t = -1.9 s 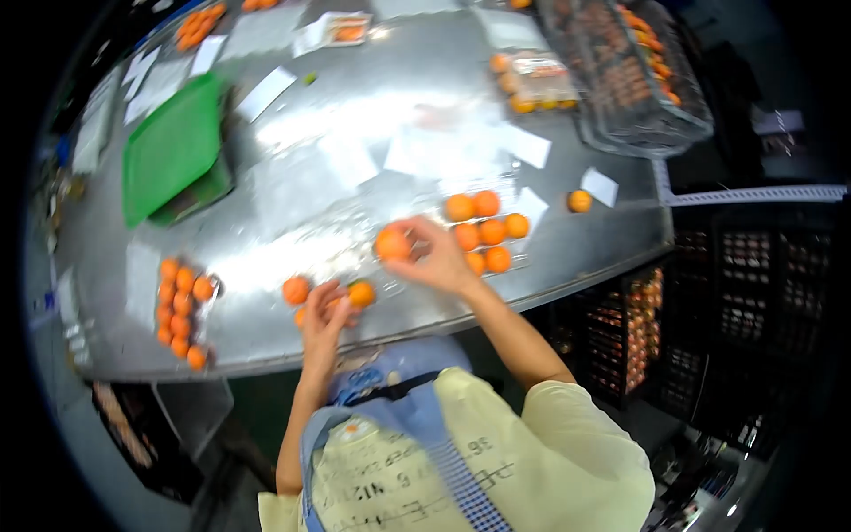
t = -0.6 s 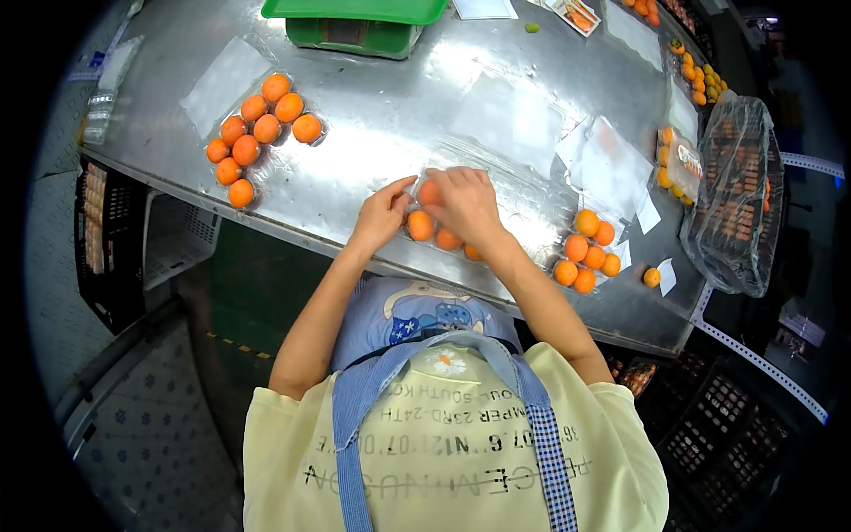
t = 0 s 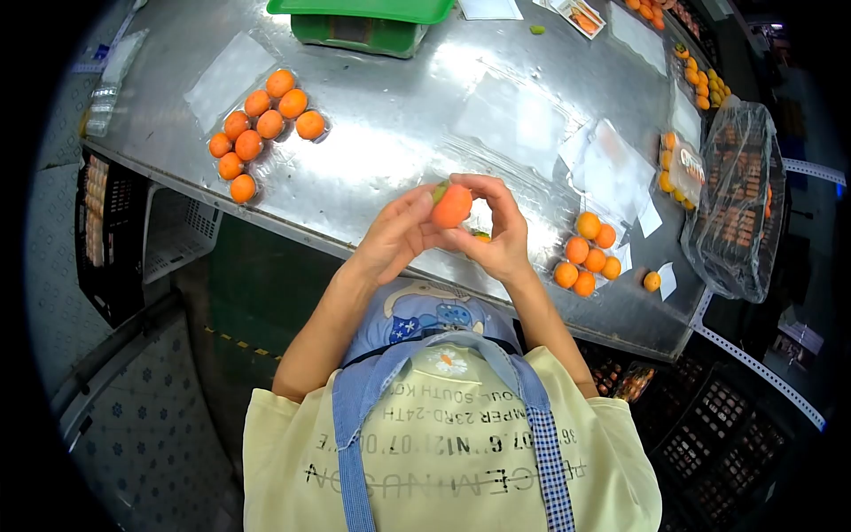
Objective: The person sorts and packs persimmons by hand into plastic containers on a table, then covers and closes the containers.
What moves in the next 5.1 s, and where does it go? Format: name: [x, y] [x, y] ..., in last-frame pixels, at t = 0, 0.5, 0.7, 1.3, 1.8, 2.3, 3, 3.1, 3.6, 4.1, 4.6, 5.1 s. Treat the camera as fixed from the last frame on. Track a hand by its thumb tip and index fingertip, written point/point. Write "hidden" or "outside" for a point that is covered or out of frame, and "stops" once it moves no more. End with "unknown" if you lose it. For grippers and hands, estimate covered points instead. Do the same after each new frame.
red-orange persimmon: [451, 205] [453, 220] [464, 219] hidden hidden hidden hidden hidden hidden hidden hidden hidden
yellow-orange persimmon: [481, 238] [481, 238] [481, 238] [481, 238] [479, 247] [491, 245] [536, 253] [532, 258] [512, 262] [602, 258] [638, 250] [632, 243]
left hand: [426, 192]/[455, 188] [428, 208]/[453, 209] [428, 207]/[453, 215] [420, 197]/[432, 192] [388, 201]/[397, 194] [394, 203]/[401, 195] [411, 210]/[414, 202] [410, 210]/[414, 203] [401, 208]/[406, 200] [407, 208]/[411, 202] [412, 216]/[414, 208] [416, 213]/[418, 207]
right hand: [446, 232]/[464, 179] [460, 223]/[459, 194] [449, 237]/[466, 197] [752, 203]/[749, 187] [477, 260]/[486, 229] [490, 254]/[504, 226] [534, 267]/[551, 241] [532, 272]/[546, 244] [510, 277]/[526, 251] [600, 272]/[610, 243] [627, 261]/[647, 245] [628, 253]/[637, 233]

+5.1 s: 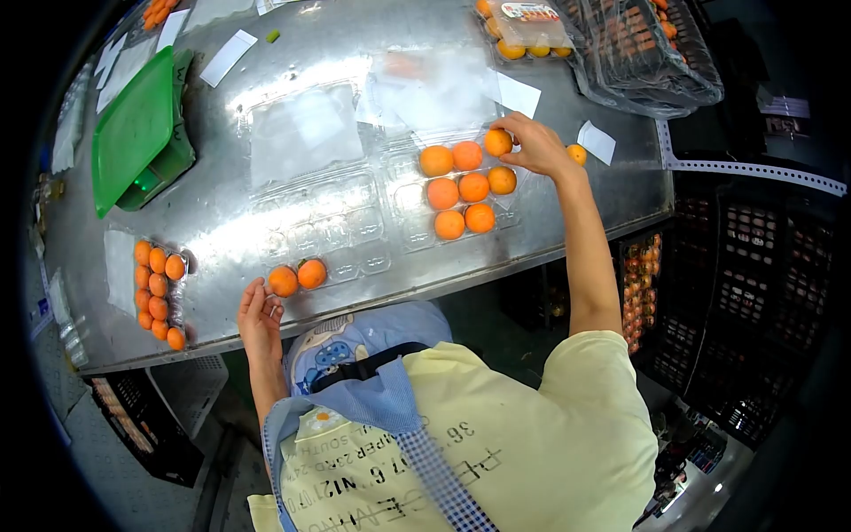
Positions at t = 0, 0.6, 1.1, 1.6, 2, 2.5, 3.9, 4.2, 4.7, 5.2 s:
red-orange persimmon: [311, 274] [311, 274] [307, 275] [311, 267] [309, 272] [302, 281] [264, 309] [319, 272] [744, 32] hidden
orange persimmon: [283, 281] [283, 281] [283, 280] [258, 293] [275, 308] [275, 313] [259, 339] [236, 322] [256, 284] [236, 249]
left hand: [257, 286]/[261, 277] [258, 285]/[262, 276] [289, 298]/[266, 273] [258, 311]/[239, 280] [287, 322]/[266, 278] [292, 314]/[261, 279] [224, 308]/[262, 314] [228, 299]/[237, 277] [253, 260]/[249, 252] [249, 211]/[247, 217]
right hand: [504, 155]/[498, 127] [507, 158]/[496, 133] [313, 293]/[291, 265] [300, 290]/[290, 256] [290, 299]/[281, 258] [285, 304]/[273, 269] [253, 340]/[241, 303] [305, 291]/[303, 268] [701, 20]/[682, 8] [585, 149]/[589, 139]

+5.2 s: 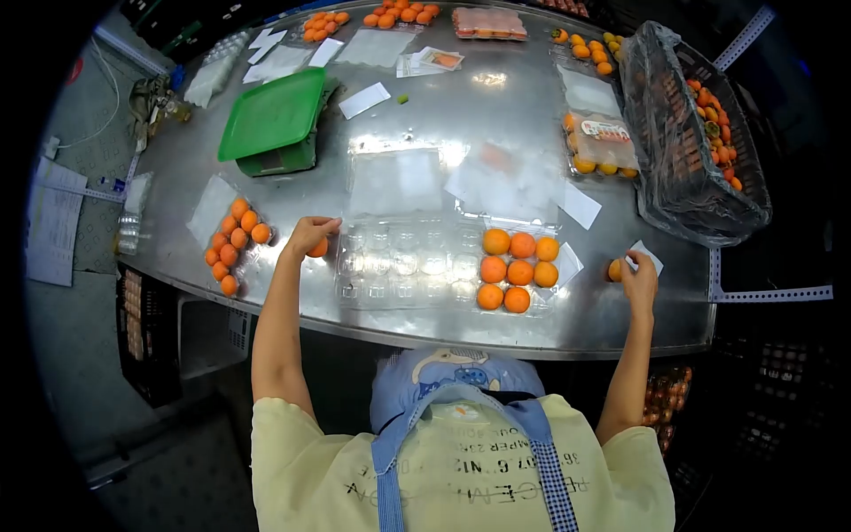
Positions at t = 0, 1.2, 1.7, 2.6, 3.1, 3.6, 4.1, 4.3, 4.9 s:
orange persimmon: [316, 246] [319, 251] [318, 253] [319, 254] [317, 254] [317, 256] [301, 268] [311, 268] [630, 300]
yellow-orange persimmon: [617, 270] [497, 272] [431, 294] [482, 295] [543, 302] stops
empty clear plastic clamshell container: [396, 223] [381, 234] [376, 234] [380, 235] [379, 232] [378, 231] [358, 233] [384, 220] [662, 303]
left hand: [340, 222]/[336, 227] [332, 231]/[333, 230] [333, 231]/[334, 231] [333, 234]/[333, 231] [332, 232]/[333, 231] [328, 236]/[329, 234] [312, 244]/[312, 242] [322, 237]/[320, 231] [653, 290]/[644, 282]
right hand: [623, 261]/[630, 253] [486, 288]/[500, 254] [434, 309]/[424, 277] [479, 311]/[489, 282] [544, 315]/[552, 293] [548, 309]/[559, 289] [417, 299]/[410, 307] [458, 301]/[445, 307] [675, 378]/[666, 375]

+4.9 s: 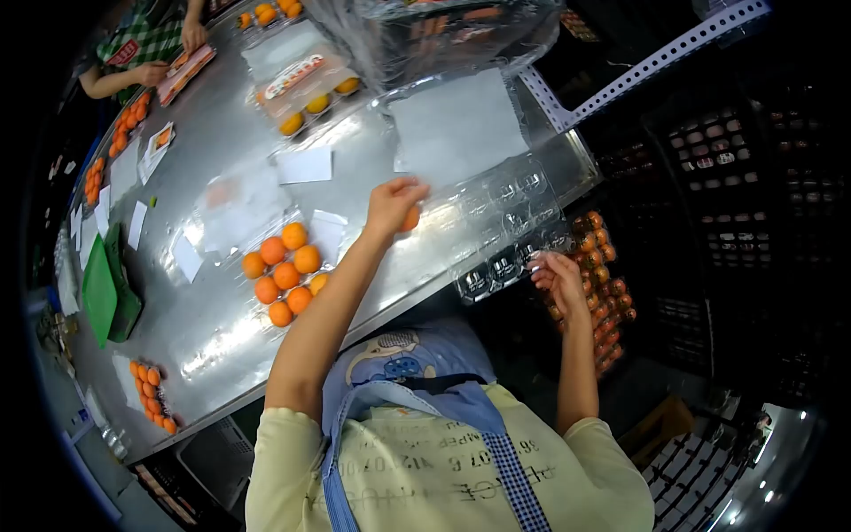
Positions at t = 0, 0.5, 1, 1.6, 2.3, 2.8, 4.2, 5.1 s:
orange persimmon: [408, 217] [418, 209] [370, 263] [286, 316] [241, 325] [242, 322] [250, 302] [252, 293]
empty clear plastic clamshell container: [479, 180] [491, 149] [499, 143] stops
left hand: [426, 187]/[419, 183] [414, 179]/[429, 176] [381, 277]/[341, 234] [269, 344]/[254, 310] [221, 351]/[203, 333] [212, 340]/[206, 311] [235, 339]/[241, 330] [255, 342]/[257, 334]
right hand: [550, 254]/[537, 256] [551, 201]/[544, 224] [377, 274]/[366, 246] [280, 338]/[249, 306] [237, 343]/[213, 314] [223, 330]/[228, 321] [239, 318]/[228, 295] [248, 314]/[241, 290]

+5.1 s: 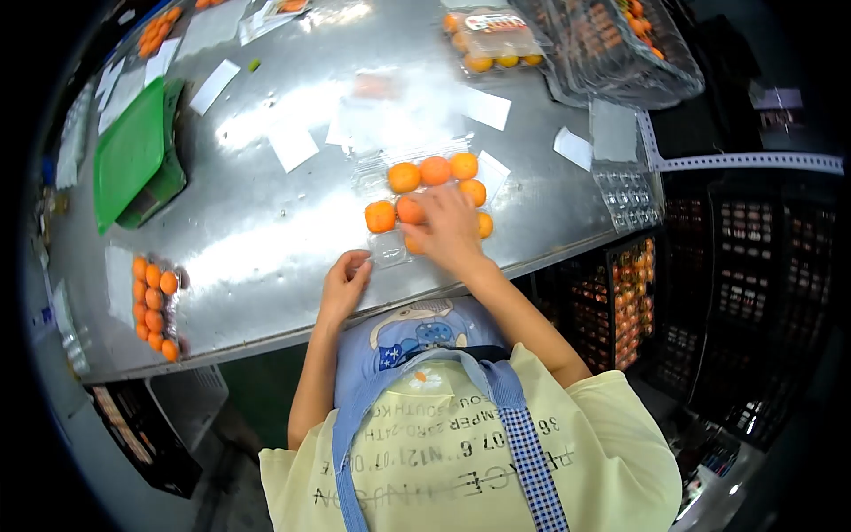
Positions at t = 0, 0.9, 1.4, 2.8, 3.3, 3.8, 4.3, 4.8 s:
clear clamshell container full of persimmons: hidden hidden [619, 304] [269, 299] [241, 288] [238, 278] [236, 275] [235, 248]
left hand: [370, 265]/[369, 257] [371, 284]/[372, 284] [370, 279]/[364, 286] [214, 347]/[234, 316] [192, 319]/[207, 292] [208, 301]/[208, 278] [230, 232]/[244, 210] [205, 268]/[198, 251]
right hand: [408, 228]/[416, 198] [621, 252]/[629, 242] [613, 304]/[611, 295] [322, 278]/[307, 269] [279, 250]/[279, 252] [277, 260]/[281, 253] [322, 302]/[329, 274] [247, 326]/[217, 306]

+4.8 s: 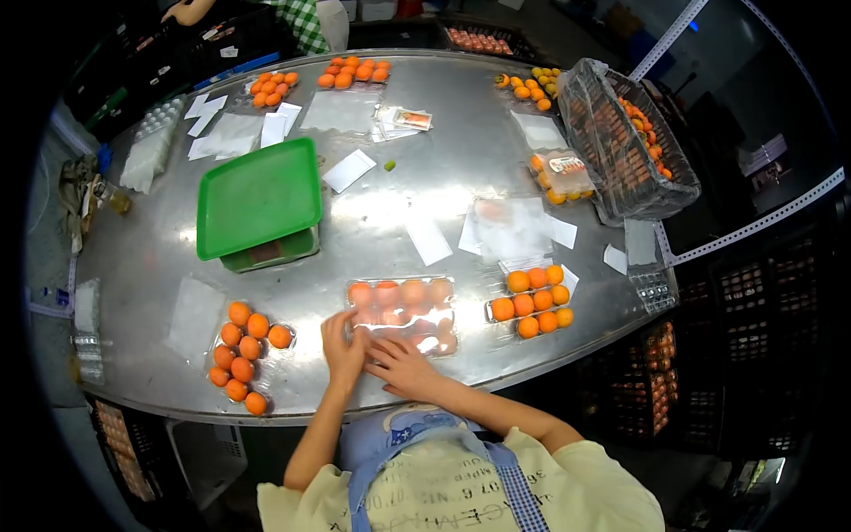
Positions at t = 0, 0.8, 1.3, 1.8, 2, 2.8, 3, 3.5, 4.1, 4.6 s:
clear clamshell container full of persimmons: [402, 315] [398, 319] [395, 326] [391, 331] [393, 330] [402, 326] stops
red-orange persimmon with green calyx: hidden hidden hidden [413, 327] [413, 327] [418, 323] [417, 324] [408, 334] [393, 349] [402, 345]
left hand: [359, 329]/[354, 312] [356, 360]/[355, 358] [357, 360]/[351, 361] [372, 378]/[361, 380] [375, 380]/[363, 382] [360, 333]/[349, 321] [359, 338]/[349, 326] [390, 346]/[394, 330] [402, 368]/[384, 328] [399, 366]/[387, 328]
right hand: [387, 386]/[365, 364] [355, 364]/[348, 353] [358, 362]/[335, 342] [364, 229]/[346, 222] [356, 222]/[343, 211] [420, 336]/[420, 313] [421, 337]/[418, 314] [416, 347]/[416, 314] [407, 365]/[405, 324] [402, 366]/[403, 328]

